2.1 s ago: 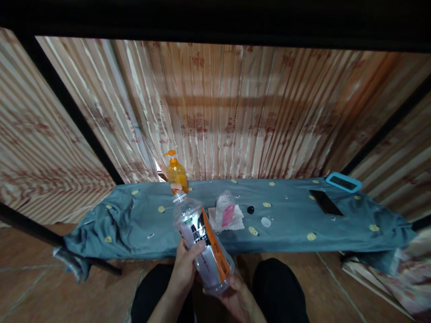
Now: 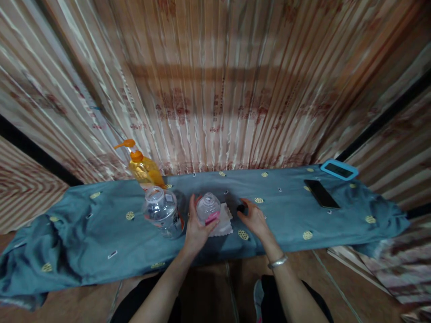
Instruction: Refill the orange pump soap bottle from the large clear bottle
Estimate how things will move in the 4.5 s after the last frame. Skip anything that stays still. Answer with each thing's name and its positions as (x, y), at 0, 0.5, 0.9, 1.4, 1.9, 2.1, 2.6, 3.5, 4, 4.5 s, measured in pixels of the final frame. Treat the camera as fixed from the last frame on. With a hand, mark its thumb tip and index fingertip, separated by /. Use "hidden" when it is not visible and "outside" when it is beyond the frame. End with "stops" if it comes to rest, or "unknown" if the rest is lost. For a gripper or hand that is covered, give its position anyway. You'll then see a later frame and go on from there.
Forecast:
black bottle cap: (241, 208) (242, 208) (215, 199) (202, 199) stops
left hand: (217, 219)/(194, 194) (216, 220)/(207, 203) (216, 222)/(210, 205) (217, 224)/(210, 204) (220, 221)/(208, 198) stops
right hand: (237, 209)/(240, 200) (236, 207)/(239, 205) (220, 205)/(218, 194) (213, 203)/(204, 197) (214, 204)/(205, 202) (214, 203)/(205, 202) (210, 206)/(209, 197) (208, 205)/(210, 201) (207, 206)/(210, 199) (211, 207)/(207, 200)

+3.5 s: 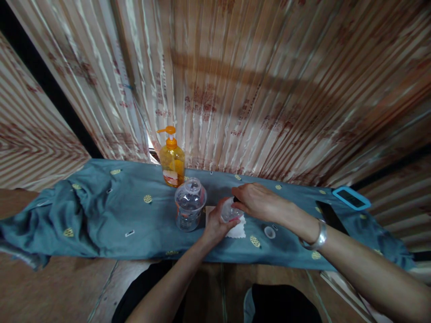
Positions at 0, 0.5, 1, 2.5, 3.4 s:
right hand: (234, 205)/(235, 201) (234, 206)/(236, 199) (237, 208)/(233, 199) (234, 204)/(238, 201) (245, 220)/(245, 217)

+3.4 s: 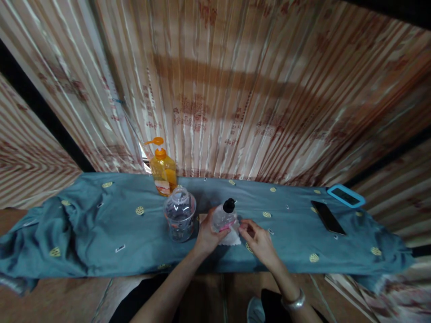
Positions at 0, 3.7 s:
white cloth: (232, 235) (230, 203)
left hand: (227, 230)/(222, 210) (226, 225)/(214, 203)
right hand: (239, 227)/(239, 223) (228, 215)/(228, 203)

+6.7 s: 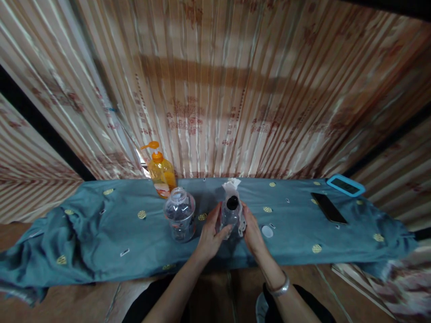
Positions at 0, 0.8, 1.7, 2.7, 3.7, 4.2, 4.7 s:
small clear bottle with pink label: (230, 218) (226, 219) (226, 222) (212, 239) (225, 211) (224, 214) (236, 196)
black bottle cap: (232, 203) (233, 204) (231, 213) (214, 222) (231, 196) (229, 199) (243, 179)
white cloth: (237, 202) (238, 200) hidden (230, 238) (222, 239) (221, 233) (221, 233)
left hand: (230, 226)/(223, 205) (231, 227)/(222, 205) (233, 232)/(225, 213) (222, 242)/(211, 222) (230, 216)/(220, 202) (230, 218)/(220, 201) (236, 226)/(222, 202)
right hand: (246, 205)/(233, 199) (235, 218)/(236, 203) unknown

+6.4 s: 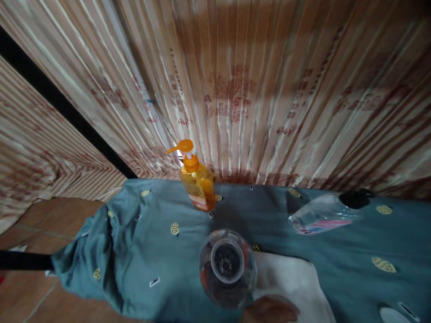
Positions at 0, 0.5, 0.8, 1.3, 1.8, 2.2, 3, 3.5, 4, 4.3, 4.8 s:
large clear bottle with silver and orange label: (228, 269) (228, 269) (228, 269) (221, 269) (222, 249) (184, 239) (191, 243) (196, 246) (178, 264) stops
white cloth: (291, 287) (291, 287) (291, 287) (291, 287) (297, 290) (258, 305) outside hidden hidden hidden hidden
orange soap bottle: (199, 187) (199, 187) (199, 187) (199, 187) (199, 187) (199, 187) (199, 187) (200, 184) (246, 220) (261, 277) (263, 267)
orange pump head: (186, 151) (186, 151) (186, 151) (186, 151) (186, 151) (186, 151) (186, 151) (189, 152) (273, 168) (278, 256) (305, 265)

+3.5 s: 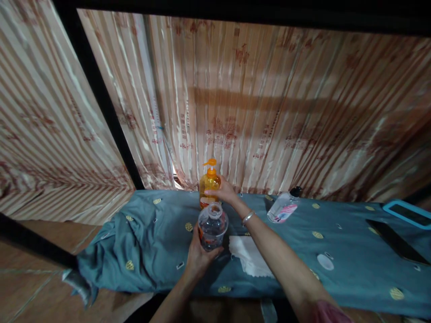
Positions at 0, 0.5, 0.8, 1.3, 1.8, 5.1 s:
orange soap bottle: (210, 189) (248, 204) (259, 233) (259, 232) (254, 235) (261, 236)
orange pump head: (211, 165) (263, 168) (268, 198) (277, 205) (276, 201) (318, 200)
left hand: (220, 246)/(205, 221) (207, 254)/(187, 226) (252, 269)/(251, 244) (265, 252)/(251, 227) (266, 250)/(253, 231) (270, 256)/(258, 233)
right hand: (206, 184)/(210, 177) (249, 200)/(255, 190) (258, 229)/(260, 213) (267, 233)/(265, 210) (260, 216)/(256, 209) (292, 216)/(292, 204)

